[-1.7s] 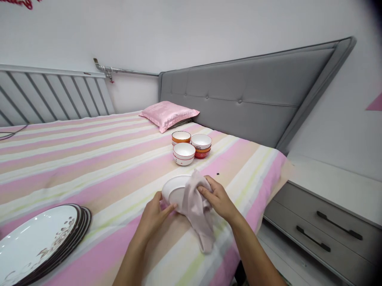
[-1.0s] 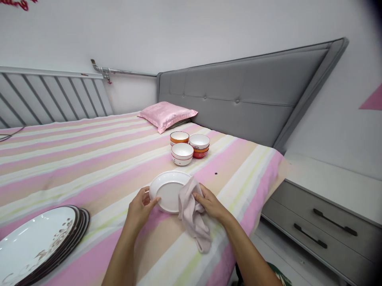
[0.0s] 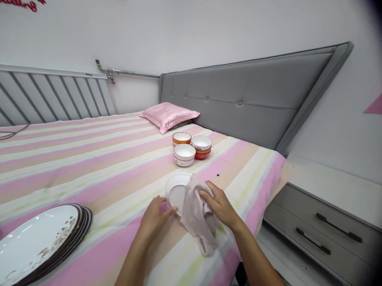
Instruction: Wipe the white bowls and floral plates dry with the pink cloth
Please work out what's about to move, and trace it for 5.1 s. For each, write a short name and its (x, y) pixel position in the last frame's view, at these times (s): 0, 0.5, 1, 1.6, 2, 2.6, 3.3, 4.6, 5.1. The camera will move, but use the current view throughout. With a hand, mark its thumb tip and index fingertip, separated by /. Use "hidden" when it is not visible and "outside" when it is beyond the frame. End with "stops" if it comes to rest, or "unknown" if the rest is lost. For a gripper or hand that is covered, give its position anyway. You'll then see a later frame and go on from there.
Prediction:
pink cloth: (198, 211) (193, 215) (194, 216) (190, 219) (191, 223) (188, 233) (169, 219) (180, 216) (169, 210)
small plain white plate: (180, 195) (174, 198) (173, 197) (172, 197) (172, 196) (167, 200) (156, 203) (197, 199) (168, 189)
right hand: (201, 190)/(204, 196) (192, 200)/(193, 202) (193, 198)/(192, 190) (189, 193)/(192, 198) (188, 199)/(193, 203) (181, 216)/(179, 218) (174, 233)/(165, 209) (177, 212)/(170, 192) (170, 227)/(163, 207)

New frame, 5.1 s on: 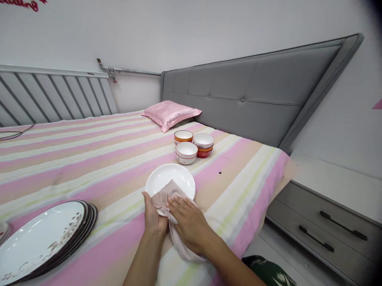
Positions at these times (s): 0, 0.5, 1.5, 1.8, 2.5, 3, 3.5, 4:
pink cloth: (172, 207) (195, 206) (199, 222) (202, 213) (184, 214) (187, 212) (213, 209) (188, 214)
small plain white plate: (171, 186) (178, 191) (209, 202) (194, 202) (174, 186) (176, 182) (188, 192) (177, 180)
left hand: (148, 191)/(165, 184) (158, 190)/(170, 183) (184, 193)/(194, 192) (176, 191)/(188, 189) (149, 194)/(166, 183) (159, 189)/(169, 181) (185, 205)/(182, 189) (181, 195)/(174, 184)
right hand: (173, 223)/(166, 204) (195, 194)/(193, 177) (188, 184)/(188, 183) (203, 175)/(205, 178) (195, 185)/(194, 187) (197, 182)/(193, 183) (209, 177)/(205, 179) (193, 184)/(186, 188)

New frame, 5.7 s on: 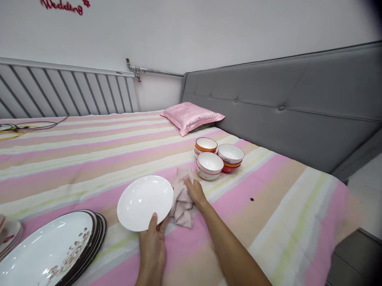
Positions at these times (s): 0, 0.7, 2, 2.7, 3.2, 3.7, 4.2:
pink cloth: (182, 200) (186, 205) (185, 190) (184, 200) (185, 204) stops
small plain white plate: (145, 203) (154, 198) hidden (180, 154) stops
dark-rimmed floral plate: (47, 250) (47, 250) (47, 250) (47, 250) (47, 250) (39, 276) (91, 220)
left hand: (157, 212)/(149, 203) (160, 207)/(160, 203) unknown
right hand: (185, 177)/(183, 184) (189, 187)/(190, 183) (190, 175)/(185, 181) (190, 177)/(186, 183) (188, 185)/(188, 192) (188, 186)/(188, 192) (189, 183)/(187, 187)

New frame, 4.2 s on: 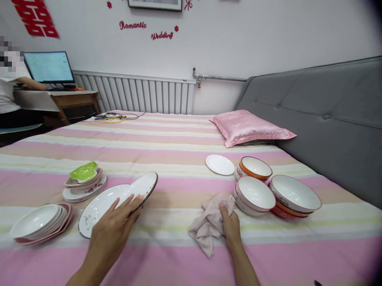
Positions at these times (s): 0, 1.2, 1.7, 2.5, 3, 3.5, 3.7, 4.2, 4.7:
pink cloth: (210, 222) (192, 163) (187, 176) (183, 180) (195, 178) (194, 182) (191, 184) (186, 190) (202, 183)
dark-rimmed floral plate: (138, 193) (195, 198) (195, 198) (198, 203) (204, 208) (195, 196) (190, 193) (185, 189) (202, 193)
left hand: (139, 213)/(142, 198) (174, 180)/(180, 181) (188, 186)/(188, 181) (193, 198)/(191, 191) (187, 196)/(191, 187) (178, 189)/(176, 181) (175, 189)/(173, 181) (173, 187)/(171, 178) (176, 182)/(180, 177)
right hand: (221, 203)/(217, 205) (188, 168)/(192, 163) (184, 180)/(189, 168) (179, 183)/(179, 176) (193, 175)/(196, 181) (194, 171)/(195, 178) (190, 172)/(191, 177) (189, 179)/(189, 179) (200, 169)/(200, 170)

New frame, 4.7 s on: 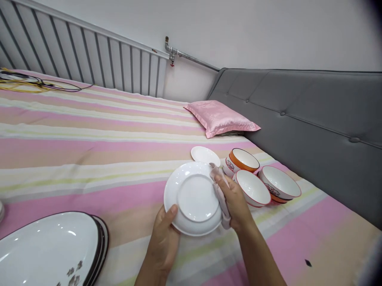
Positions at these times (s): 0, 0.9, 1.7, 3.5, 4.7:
pink cloth: (221, 196) (189, 189) (202, 203) (213, 195) (188, 191)
dark-rimmed floral plate: (195, 199) (172, 194) (181, 193) (205, 215) (194, 214)
left hand: (178, 202)/(175, 188) (170, 201)/(167, 190) (158, 200)/(171, 188) (190, 200)/(201, 199) (172, 202)/(182, 192)
right hand: (216, 175)/(209, 174) (185, 199)/(189, 175) (172, 210)/(166, 191) (218, 178)/(216, 162) (186, 201)/(180, 181)

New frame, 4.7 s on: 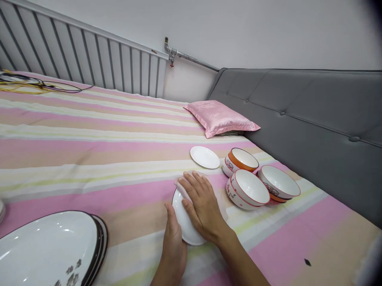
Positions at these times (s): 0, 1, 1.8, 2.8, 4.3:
pink cloth: (186, 191) (182, 198) (171, 201) (203, 188) (215, 211)
dark-rimmed floral plate: (192, 213) (175, 193) (166, 187) (181, 192) (201, 231)
left hand: (170, 201)/(181, 191) (150, 203)/(167, 194) (146, 200)/(160, 187) (160, 199)/(171, 185) (185, 205)/(192, 203)
right hand: (184, 200)/(179, 180) (170, 227)/(167, 234) (173, 216)/(171, 196) (209, 182)/(211, 163) (210, 206)/(208, 203)

